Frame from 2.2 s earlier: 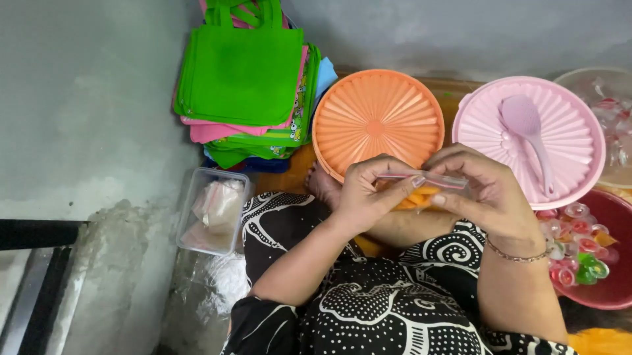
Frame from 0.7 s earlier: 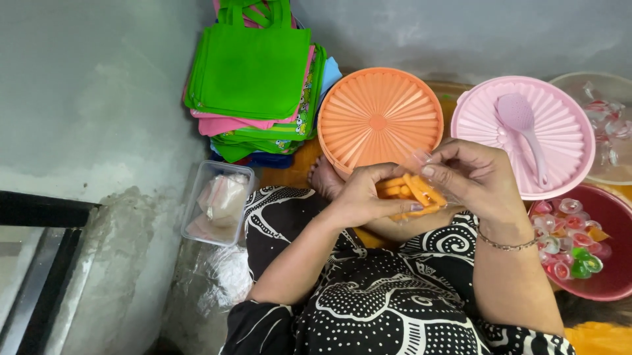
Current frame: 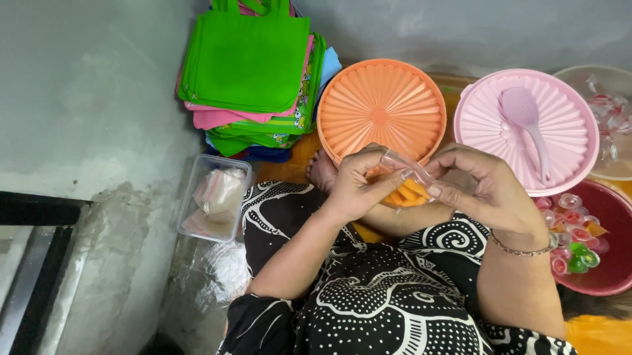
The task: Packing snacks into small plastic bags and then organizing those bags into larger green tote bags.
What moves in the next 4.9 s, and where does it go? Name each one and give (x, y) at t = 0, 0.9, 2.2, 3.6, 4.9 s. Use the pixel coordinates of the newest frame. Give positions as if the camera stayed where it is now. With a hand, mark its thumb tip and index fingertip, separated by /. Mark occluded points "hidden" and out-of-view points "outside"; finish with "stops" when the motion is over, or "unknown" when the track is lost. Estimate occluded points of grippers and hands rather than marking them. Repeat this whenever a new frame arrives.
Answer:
zip bag of orange snack sticks: (405, 185) (403, 188) (476, 185) (411, 201) (406, 158)
left hand: (400, 178)/(406, 170) (397, 181)/(397, 175) (343, 150)/(354, 146) (413, 212)/(415, 195) (410, 181)/(401, 137)
right hand: (437, 194)/(429, 173) (436, 185)/(432, 174) (508, 170)/(505, 161) (412, 171)/(411, 169) (406, 187)/(413, 172)

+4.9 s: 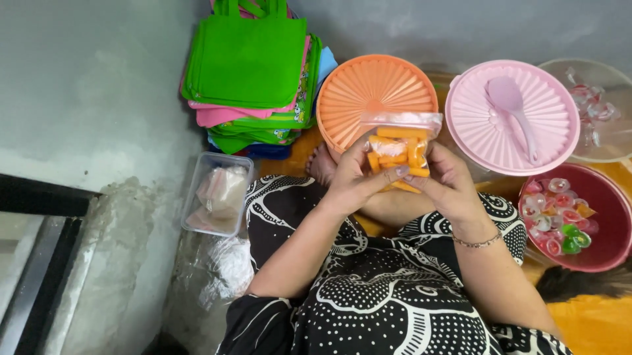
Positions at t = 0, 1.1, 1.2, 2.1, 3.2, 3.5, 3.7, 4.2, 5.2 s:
zip bag of orange snack sticks: (400, 151) (317, 207) (317, 207) (363, 187) (394, 153) (386, 164) (381, 170) (380, 161) (377, 158)
left hand: (404, 173)/(394, 131) (365, 159)/(367, 153) (361, 160)/(362, 154) (353, 194)/(345, 153) (399, 170)/(387, 134) (398, 172)/(387, 138) (390, 164)/(381, 146) (398, 165)/(388, 144) (379, 143)/(359, 121)
right hand: (400, 179)/(407, 164) (329, 268)/(323, 256) (335, 246)/(334, 235) (378, 193)/(372, 198) (396, 172)/(403, 148) (398, 178)/(405, 166) (391, 195)/(400, 168) (394, 172)/(396, 167) (382, 165)/(384, 160)

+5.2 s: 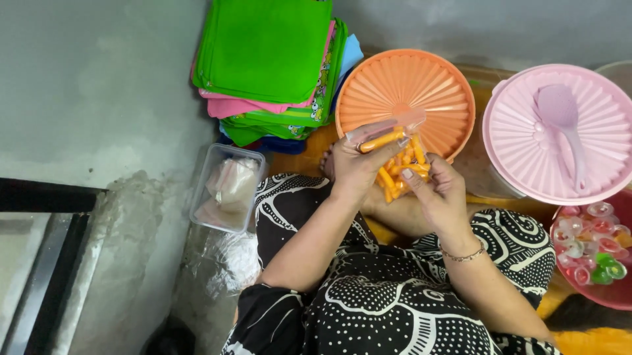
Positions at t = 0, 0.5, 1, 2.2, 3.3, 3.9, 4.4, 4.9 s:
zip bag of orange snack sticks: (397, 158) (399, 159) (406, 137) (379, 119) stops
clear zip bag for macaroni snacks: hidden hidden hidden hidden (219, 277) (230, 261) (344, 221) (383, 218)
left hand: (404, 147)/(384, 122) (411, 145)/(399, 134) (401, 139)/(370, 100) (199, 221)/(192, 216) (204, 271)/(211, 270) (208, 282)/(198, 277) (298, 235)/(292, 211) (377, 227)/(380, 221)
right hand: (404, 170)/(407, 164) (400, 177)/(404, 163) (429, 146)/(431, 135) (367, 215)/(367, 209) (362, 216)/(360, 211) (345, 229)/(332, 205) (375, 207)/(373, 207) (402, 203)/(404, 202)

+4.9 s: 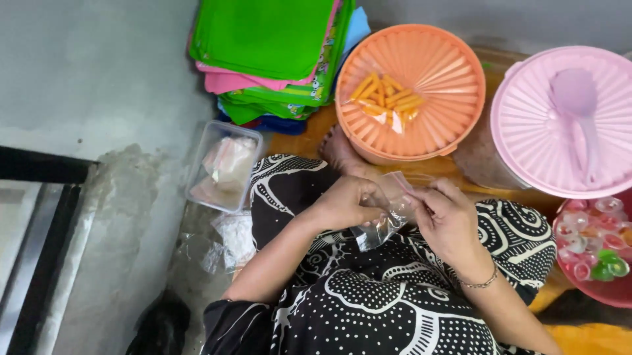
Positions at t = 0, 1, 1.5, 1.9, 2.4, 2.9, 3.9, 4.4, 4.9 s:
clear zip bag for macaroni snacks: (387, 209) (467, 211) (492, 194) (470, 193) (459, 204) (455, 209) (446, 205) (449, 195) (442, 195)
lilac plastic rice spoon: (582, 114) (582, 114) (582, 114) (582, 110) (498, 67) (498, 73) outside (628, 118) (580, 161)
round pink ribbed lid: (573, 121) (573, 121) (573, 121) (573, 121) (565, 129) (574, 120) outside outside outside
left hand: (380, 218)/(383, 212) (442, 216)/(429, 211) (481, 208)/(493, 157) (465, 209)/(462, 172) (464, 216)/(467, 189) (459, 223)/(464, 197) (447, 217)/(459, 191) (459, 228)/(463, 173) (453, 223)/(454, 173)
right hand: (408, 195)/(410, 194) (514, 213)/(510, 216) (489, 218)/(482, 214) (597, 134)/(605, 118) (498, 80)/(528, 76) (496, 93)/(518, 87) outside outside (592, 169)/(594, 174)

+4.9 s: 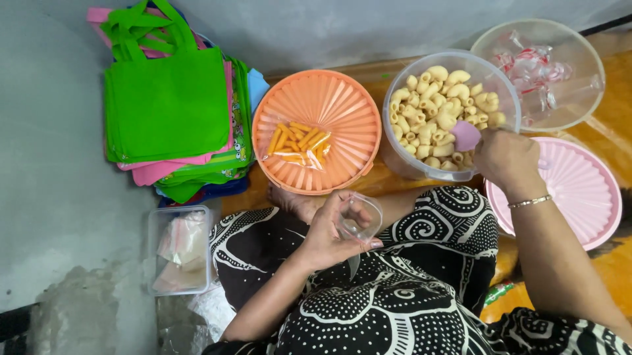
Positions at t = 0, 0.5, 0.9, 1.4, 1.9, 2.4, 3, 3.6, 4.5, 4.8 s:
clear zip bag for macaroni snacks: (357, 222) (359, 221) (364, 204) (459, 105) (471, 112) (467, 97) (475, 118) (485, 123) (465, 145) (453, 144)
lilac plastic rice spoon: (474, 140) (445, 125) (457, 121) (545, 92) (511, 90) (519, 70) (479, 101) (525, 85) (473, 110) (461, 111)
left hand: (375, 245)/(361, 198) (383, 244)/(366, 191) (391, 222)/(366, 173) (458, 128)/(448, 78) (472, 135)/(456, 83) (472, 118)/(455, 69) (491, 142)/(464, 69) (460, 148)/(441, 135) (467, 152)/(468, 126) (452, 148)/(459, 116)
right hand: (485, 144)/(490, 146) (451, 132)/(451, 129) (473, 128)/(466, 123) (578, 104)/(572, 91) (532, 96)/(539, 100) (543, 79)/(542, 63) (508, 121)/(492, 99) (556, 102)/(546, 75) (512, 122)/(487, 98) (493, 123)/(473, 103)

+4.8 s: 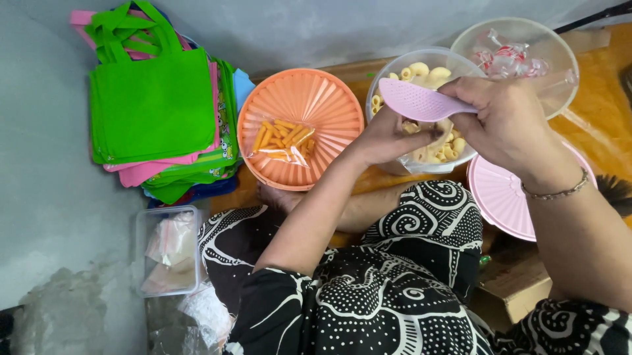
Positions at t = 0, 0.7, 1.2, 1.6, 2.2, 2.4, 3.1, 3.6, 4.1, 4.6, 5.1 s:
clear zip bag for macaroni snacks: (427, 136) (422, 132) (410, 118) (393, 86) (360, 107) (355, 111) (355, 119) (371, 106) (438, 94) (450, 98) (431, 93)
lilac plastic rice spoon: (431, 104) (439, 117) (423, 107) (413, 115) (455, 104) (439, 119) (413, 120) (428, 110) (522, 80) (486, 78) (476, 67)
left hand: (426, 141)/(431, 110) (421, 137)/(413, 119) (426, 137)/(412, 103) (409, 122)/(383, 80) (378, 117)/(357, 80) (376, 116)/(352, 86) (382, 130)/(347, 94) (396, 122)/(355, 75) (447, 117)/(430, 66) (453, 116)/(436, 66) (443, 106)/(419, 61)
right hand: (461, 114)/(442, 95) (467, 125)/(450, 110) (450, 120)/(434, 104) (427, 130)/(426, 99) (468, 117)/(471, 109) (449, 127)/(450, 126) (415, 120)/(415, 120) (442, 121)/(439, 113) (553, 90)/(546, 82) (505, 84)/(505, 74) (498, 82)/(509, 65)

